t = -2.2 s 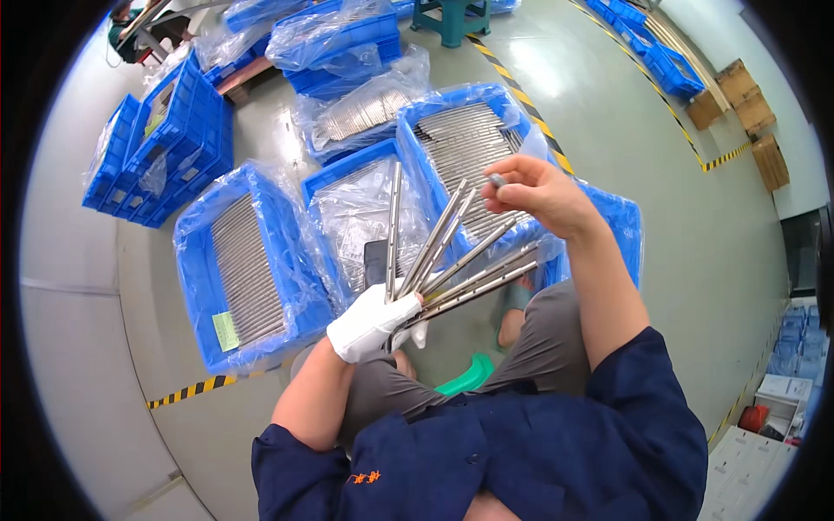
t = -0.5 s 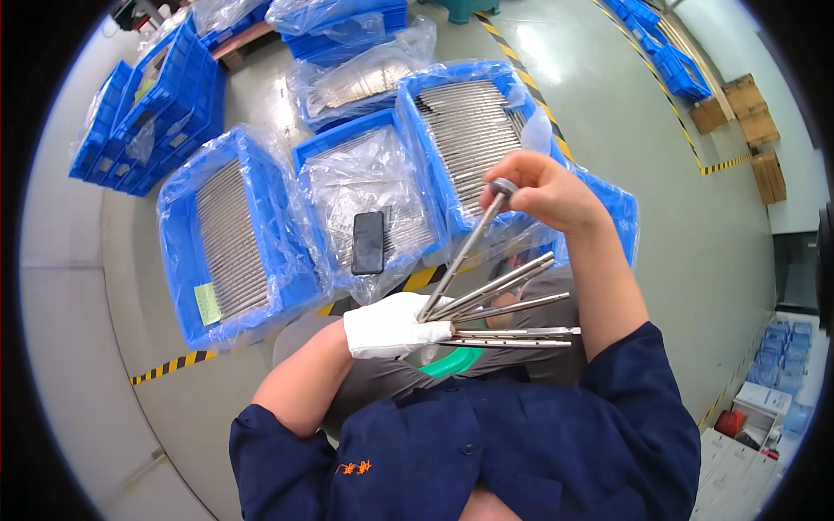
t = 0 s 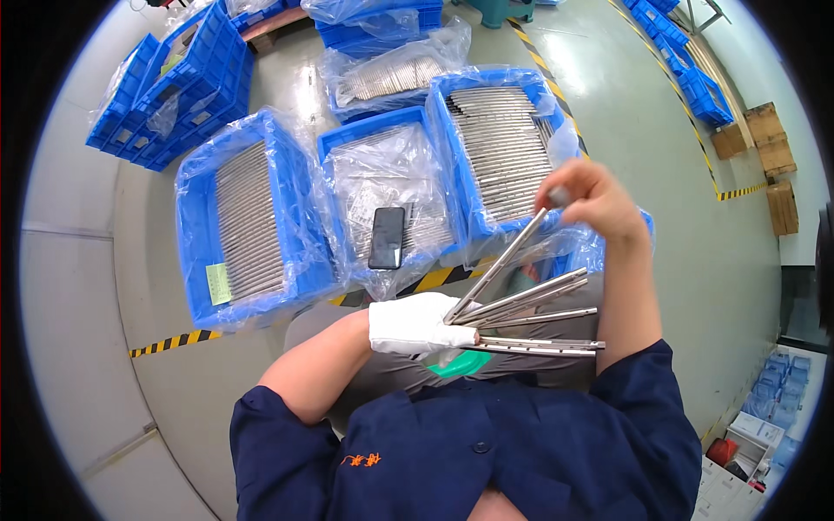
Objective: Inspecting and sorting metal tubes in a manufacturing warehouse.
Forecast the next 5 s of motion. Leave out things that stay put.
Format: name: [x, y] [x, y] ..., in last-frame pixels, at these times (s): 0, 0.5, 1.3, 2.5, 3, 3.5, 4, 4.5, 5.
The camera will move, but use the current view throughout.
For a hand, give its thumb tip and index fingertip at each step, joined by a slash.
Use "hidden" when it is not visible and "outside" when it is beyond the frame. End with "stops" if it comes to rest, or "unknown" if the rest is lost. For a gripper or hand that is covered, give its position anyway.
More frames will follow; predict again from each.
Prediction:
bundle of steel tubes: [515, 302] [429, 238] [500, 209] [438, 177] [454, 185] [428, 190] [459, 211] [462, 217] [469, 224]
small metal ring gauge: [558, 197] hidden hidden hidden [540, 159] [520, 175] [544, 193] [535, 177] [525, 188]
left hand: [484, 337]/[468, 342] [452, 261]/[461, 267] [426, 204]/[462, 214] [444, 225]/[445, 233] [452, 239]/[456, 246] [423, 247]/[425, 245] [434, 258]/[434, 267] [439, 262]/[433, 273] [442, 268]/[438, 272]
right hand: [563, 214]/[551, 184] [467, 236]/[452, 206] [470, 204]/[472, 208] [503, 192]/[485, 175] [536, 163]/[524, 138] [529, 193]/[513, 153] [544, 217]/[532, 176] [541, 191]/[529, 166] [527, 205]/[517, 178]

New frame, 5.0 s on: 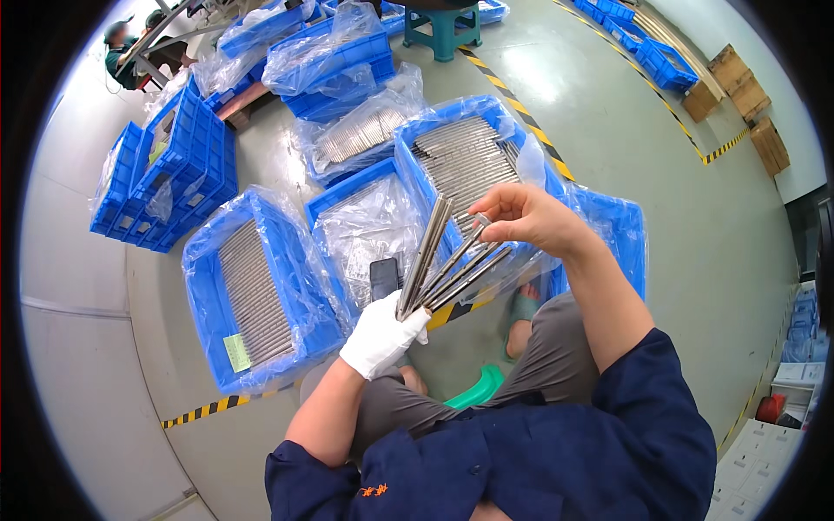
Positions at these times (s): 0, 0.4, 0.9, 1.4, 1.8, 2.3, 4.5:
bundle of steel tubes: [443, 264] [450, 275] [457, 284] [469, 291] [479, 294] [509, 331] [282, 342]
small metal ring gauge: [482, 220] [483, 206] [490, 228] [500, 223] [514, 222] [514, 232] [508, 172]
left hand: [425, 310]/[424, 313] [431, 319]/[431, 334] [441, 325]/[434, 342] [448, 329]/[437, 346] [453, 339]/[445, 352] [479, 366]/[486, 347] [280, 347]/[275, 328]
right hand: [486, 236]/[473, 213] [490, 213]/[477, 197] [497, 244]/[481, 218] [506, 247]/[486, 213] [513, 241]/[495, 212] [518, 255]/[498, 224] [511, 170]/[499, 164]

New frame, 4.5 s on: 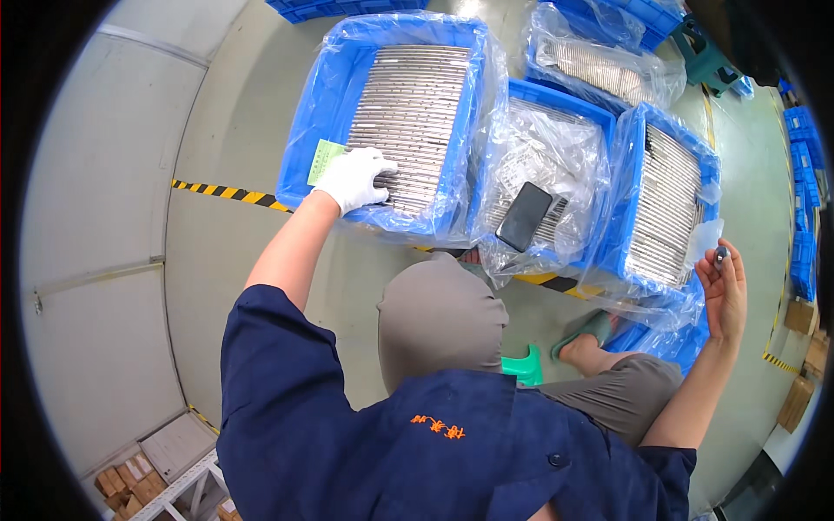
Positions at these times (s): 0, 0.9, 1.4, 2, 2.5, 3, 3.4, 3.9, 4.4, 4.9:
small metal ring gauge: [721, 254] [726, 270] [719, 293] [684, 329] [632, 289] [614, 370] [680, 400] [693, 395] [693, 398] [697, 386]
left hand: [383, 190]/[391, 167] [339, 149]/[343, 161] [335, 161]/[324, 166] [321, 144]/[307, 166] [333, 162]/[312, 170] [413, 71]/[408, 49] [644, 225]/[650, 200] [632, 217]/[640, 203] [633, 233]/[632, 216] [636, 229]/[630, 219]
right hand: [726, 257]/[719, 239] [731, 276]/[723, 253] [714, 303]/[713, 275] [683, 348]/[680, 315] [626, 314]/[623, 276] [605, 398]/[609, 357] [669, 419]/[684, 395] [683, 405]/[696, 395] [682, 407]/[694, 398] [686, 400]/[700, 386]

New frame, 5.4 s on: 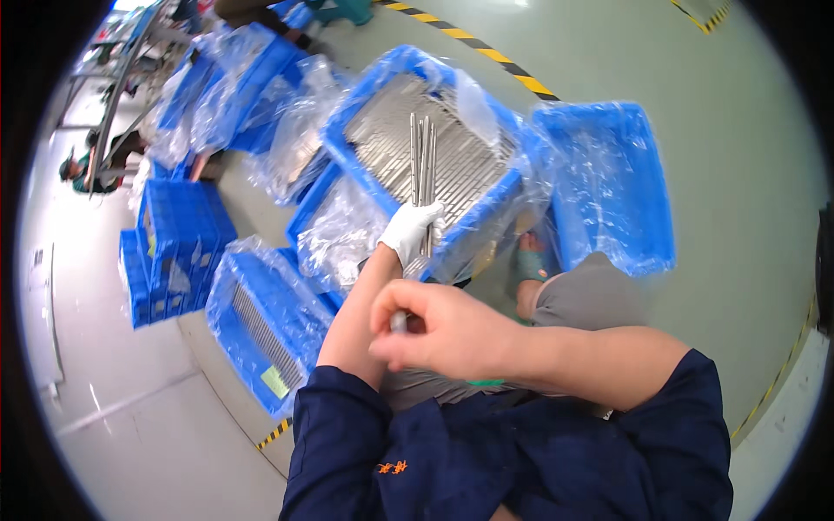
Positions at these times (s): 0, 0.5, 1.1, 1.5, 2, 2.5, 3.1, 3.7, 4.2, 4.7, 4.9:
bundle of steel tubes: [424, 180] [303, 294] [324, 303] [319, 284] [337, 281] [322, 288] [352, 310] [367, 300] [364, 233] [360, 327] [353, 330]
left hand: [442, 205]/[438, 213] [337, 319]/[345, 314] [320, 337]/[338, 326] [350, 335]/[368, 333] [356, 333]/[368, 325] [341, 326]/[354, 310] [360, 356]/[383, 347] [379, 363]/[398, 353] [351, 386]/[369, 350] [344, 306]/[369, 304] [354, 315]/[372, 311]
right hand: [382, 341]/[377, 332] [319, 291]/[309, 271] [297, 327]/[303, 322] [315, 325]/[318, 313] [322, 313]/[319, 309] [320, 316]/[311, 281] [327, 316]/[321, 289] [324, 275]/[342, 295] [374, 148]/[376, 171] [351, 366]/[343, 361] [366, 371]/[355, 366]

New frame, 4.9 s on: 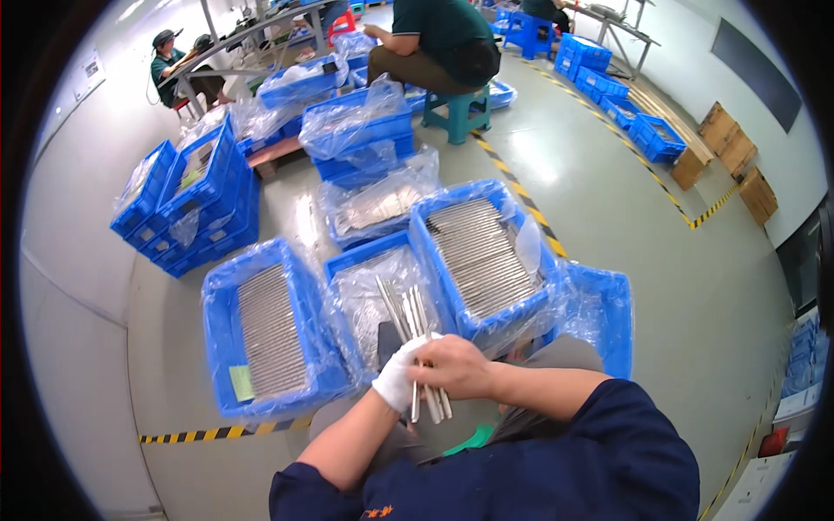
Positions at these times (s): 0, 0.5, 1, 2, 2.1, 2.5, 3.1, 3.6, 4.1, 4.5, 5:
small metal ring gauge: hidden hidden hidden hidden hidden [502, 294] [499, 273] [497, 253] [487, 264] [501, 273] [506, 275]
bundle of steel tubes: [417, 350] [427, 360] [492, 413] [480, 313] [490, 296] [451, 311] [430, 295] [431, 298] [425, 291] [430, 307] [434, 309]
left hand: [425, 337]/[439, 341] [445, 364]/[449, 366] [510, 426]/[518, 427] [402, 321]/[439, 319] [421, 310]/[456, 313] [458, 329]/[467, 332] [442, 334]/[450, 334] [437, 336]/[448, 341] [432, 334]/[438, 336] [424, 347]/[431, 348] [426, 350]/[433, 346]
right hand: [422, 384]/[418, 374] [471, 310]/[462, 302] [440, 364]/[439, 383] [473, 286]/[473, 288] [472, 280]/[473, 282] [490, 264]/[481, 274] [487, 300]/[472, 288] [495, 260]/[487, 241] [491, 270]/[484, 250] [506, 289]/[492, 261] [507, 294]/[495, 266]

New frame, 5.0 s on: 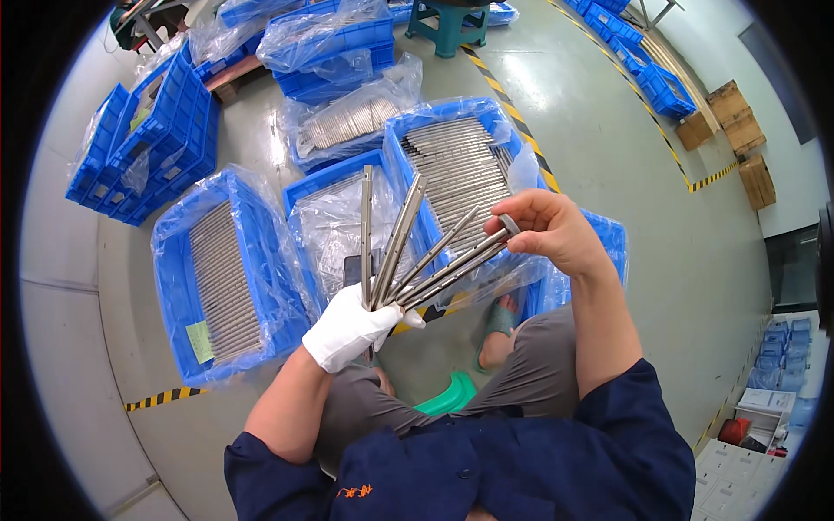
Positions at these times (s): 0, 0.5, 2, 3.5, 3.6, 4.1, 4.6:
small metal ring gauge: [509, 225] [518, 211] [488, 240] [495, 251] [488, 260] hidden hidden
bundle of steel tubes: [409, 258] [413, 259] [438, 296] [478, 345] [482, 343] [404, 284] [479, 249]
left hand: [399, 312]/[407, 304] [400, 314]/[412, 311] [422, 332]/[413, 346] [453, 373]/[444, 378] [455, 373]/[447, 377] [433, 308]/[435, 313] [369, 252]/[407, 264]
right hand: [508, 252]/[495, 210] [508, 236]/[496, 206] [488, 260]/[476, 232] [497, 274]/[482, 242] [495, 280]/[478, 249] [479, 228]/[468, 219] [438, 251]/[443, 256]

